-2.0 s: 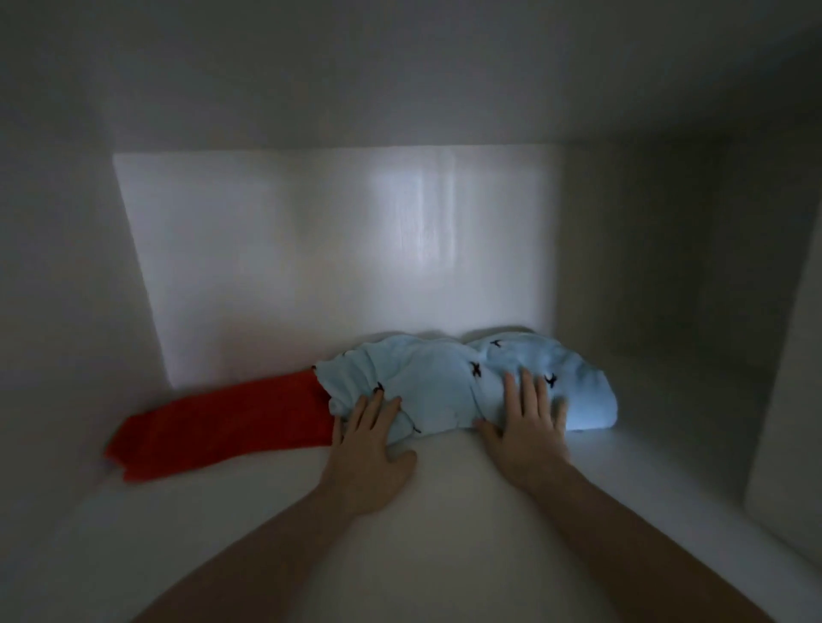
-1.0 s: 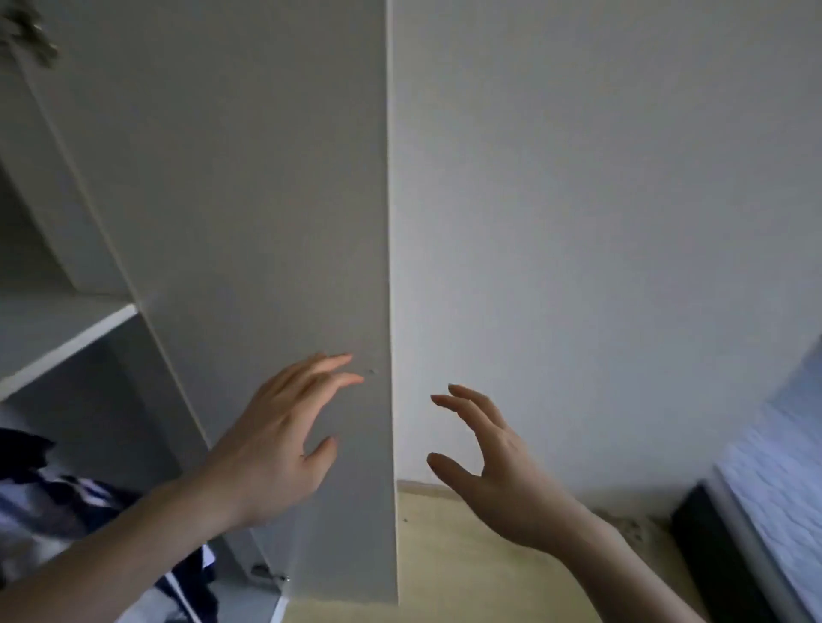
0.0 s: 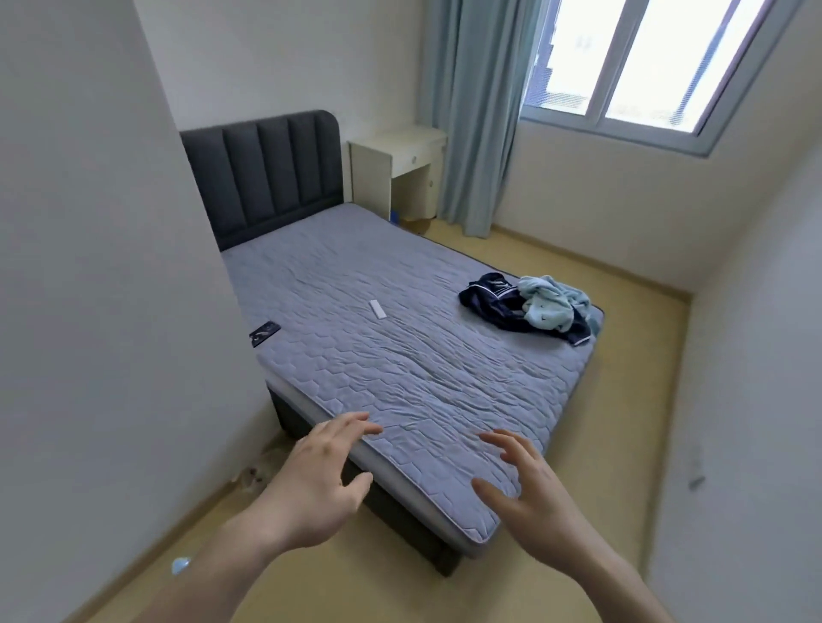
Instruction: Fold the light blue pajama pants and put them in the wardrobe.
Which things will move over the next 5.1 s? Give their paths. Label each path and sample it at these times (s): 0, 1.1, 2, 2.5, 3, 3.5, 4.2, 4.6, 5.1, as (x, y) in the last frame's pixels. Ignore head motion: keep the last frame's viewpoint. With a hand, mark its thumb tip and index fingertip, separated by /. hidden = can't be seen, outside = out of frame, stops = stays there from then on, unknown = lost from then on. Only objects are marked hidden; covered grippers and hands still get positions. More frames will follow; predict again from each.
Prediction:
light blue patterned pajama pants: (555, 303) (555, 303) (555, 303) (555, 303) (563, 268) (602, 205) (575, 263) (577, 278) (587, 280)
left hand: (370, 471)/(382, 428) (590, 296)/(590, 283) (571, 255)/(566, 252) (551, 274)/(545, 271) (557, 268)/(553, 265) (577, 232)/(561, 220) (568, 216)/(570, 217) (543, 234)/(549, 238) (603, 261)/(577, 255)
right hand: (474, 477)/(479, 434) (664, 298)/(661, 283) (611, 269)/(604, 265) (565, 296)/(562, 296) (566, 262)/(567, 258) (633, 171)/(638, 159) (599, 227)/(590, 215) (641, 258)/(600, 246) (606, 232)/(609, 228)

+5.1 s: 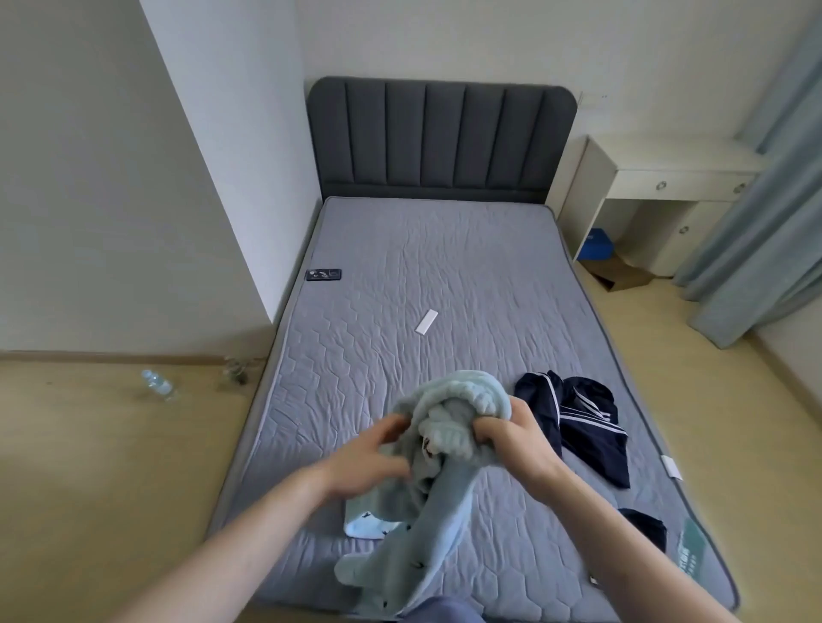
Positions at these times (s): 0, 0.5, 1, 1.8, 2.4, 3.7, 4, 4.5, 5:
light blue patterned pajama pants: (430, 482) (445, 490) (423, 525) (449, 252) (455, 245) (421, 459) (427, 447) (445, 439) (448, 440)
left hand: (417, 473)/(423, 425) (372, 409)/(364, 419) (297, 481)/(312, 477) (333, 77)/(336, 85) (347, 204)/(344, 210) (381, 560)/(375, 558) (438, 542)/(436, 513) (483, 574)/(495, 565) (446, 453)/(431, 450)
right hand: (481, 435)/(484, 432) (549, 440)/(539, 423) (553, 494)/(531, 487) (621, 108)/(602, 105) (569, 217)/(566, 224) (477, 578)/(474, 571) (492, 558)/(486, 554) (519, 558)/(513, 554) (473, 511)/(478, 510)

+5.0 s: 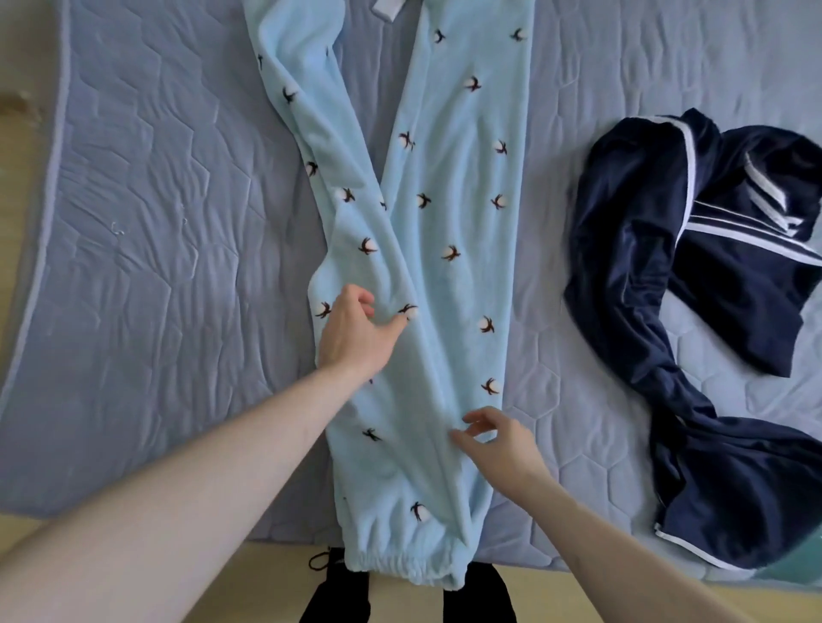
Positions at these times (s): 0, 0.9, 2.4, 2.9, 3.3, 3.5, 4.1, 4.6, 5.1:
light blue patterned pajama pants: (411, 283) (448, 287) (440, 214) (446, 231) (455, 275) (450, 291) (450, 291) (450, 291) (441, 289)
left hand: (405, 313)/(371, 304) (476, 259)/(469, 266) (333, 226)/(295, 205) (366, 240)/(295, 202) (371, 241)/(286, 201) (336, 224)/(283, 193) (363, 235)/(296, 205) (408, 315)/(373, 290) (388, 423)/(367, 421)
right hand: (450, 429)/(463, 421) (485, 441)/(495, 422) (453, 77)/(491, 30) outside (482, 103)/(524, 87) (436, 187)/(454, 154) (409, 245)/(402, 216) (472, 369)/(486, 365) (460, 437)/(485, 431)

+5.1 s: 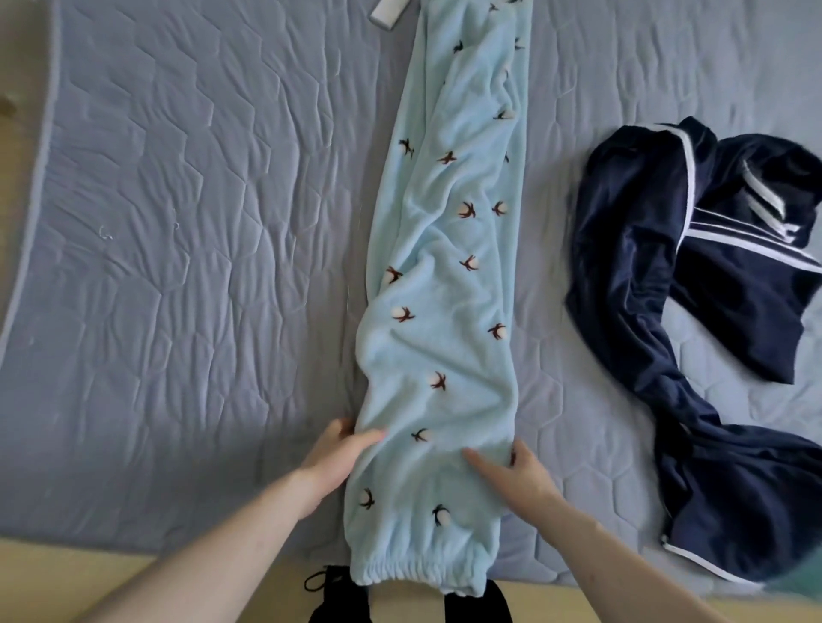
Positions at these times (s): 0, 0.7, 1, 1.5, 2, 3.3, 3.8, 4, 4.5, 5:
light blue patterned pajama pants: (439, 295) (433, 332) (431, 332) (445, 289) (448, 244) (450, 249) (439, 414) (438, 480) (443, 336) (439, 301)
left hand: (388, 432)/(366, 431) (376, 589)/(363, 595) (368, 590)/(351, 568) (363, 365)/(384, 390) (389, 255)/(338, 230) (400, 317)/(375, 318) (376, 546)/(374, 535) outside/(346, 608) (304, 230)/(351, 264) (406, 332)/(354, 311)
right hand: (462, 447)/(488, 440) (492, 615)/(486, 601) (490, 606)/(496, 594) (543, 401)/(519, 404) (526, 282)/(542, 281) (471, 333)/(500, 331) (486, 547)/(502, 549) outside/(540, 603) (570, 304)/(548, 309) (489, 365)/(542, 358)

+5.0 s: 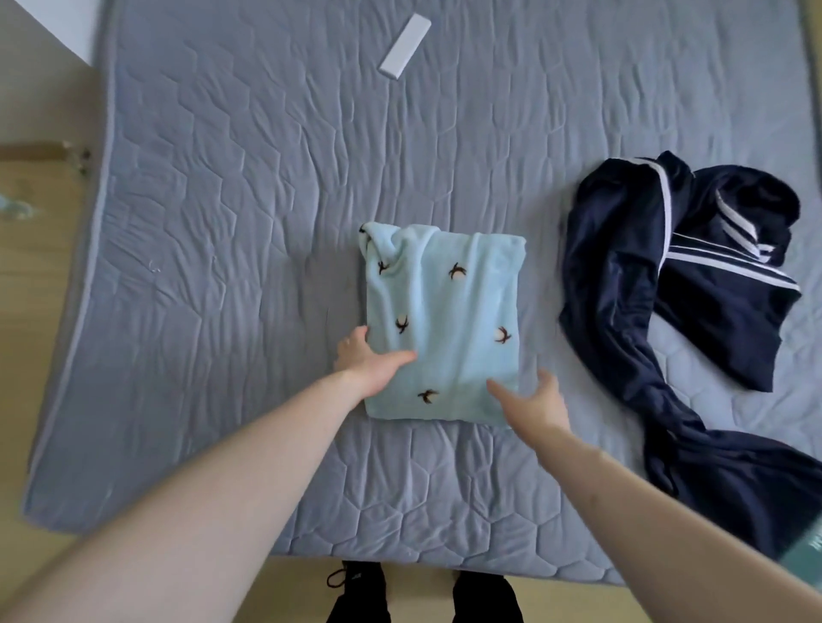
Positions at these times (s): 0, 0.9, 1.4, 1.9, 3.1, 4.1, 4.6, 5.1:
light blue patterned pajama pants: (443, 324) (465, 402) (466, 411) (461, 558) hidden hidden hidden hidden
left hand: (415, 352)/(369, 333) (515, 511)/(472, 515) (450, 366)/(426, 357) (371, 525)/(358, 488) unknown
right hand: (487, 379)/(536, 372) (536, 401)/(563, 407) (534, 395)/(534, 405) (572, 462)/(551, 450) unknown

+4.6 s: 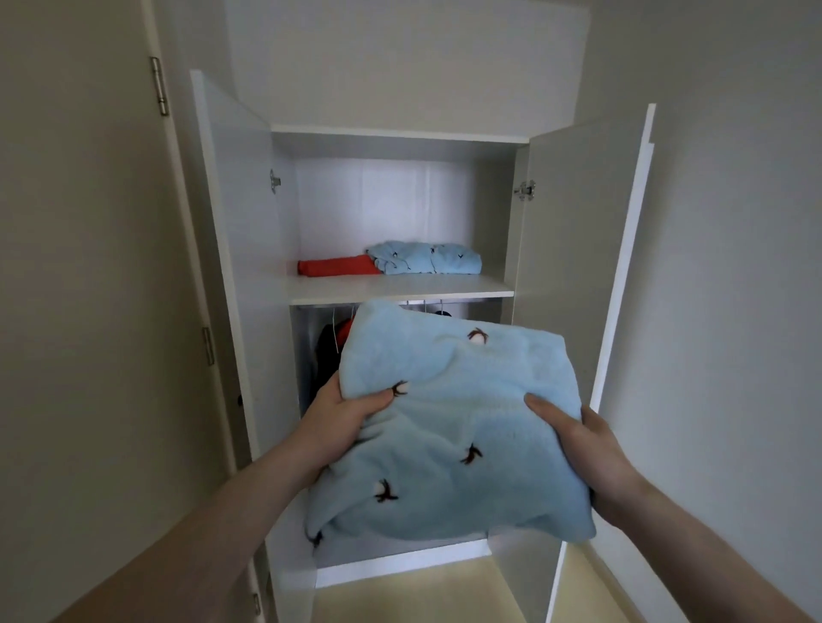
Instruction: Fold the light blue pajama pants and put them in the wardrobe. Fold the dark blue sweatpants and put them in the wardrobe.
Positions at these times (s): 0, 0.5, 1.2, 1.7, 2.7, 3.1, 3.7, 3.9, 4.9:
light blue patterned pajama pants: (452, 426) (433, 304) (396, 259) (354, 263) (342, 260) (337, 260) (334, 260) (334, 260) hidden
left hand: (395, 389)/(386, 363) (397, 293)/(389, 279) (379, 245)/(370, 242) (337, 252)/(320, 254) (350, 263)/(341, 258) (351, 276)/(341, 263) (370, 290)/(374, 277) (415, 311)/(423, 305) unknown
right hand: (531, 398)/(531, 394) (474, 295)/(475, 301) (429, 250)/(438, 262) (376, 263)/(386, 256) (358, 278)/(366, 256) (361, 286)/(366, 263) (391, 302)/(389, 289) (437, 332)/(437, 318) unknown

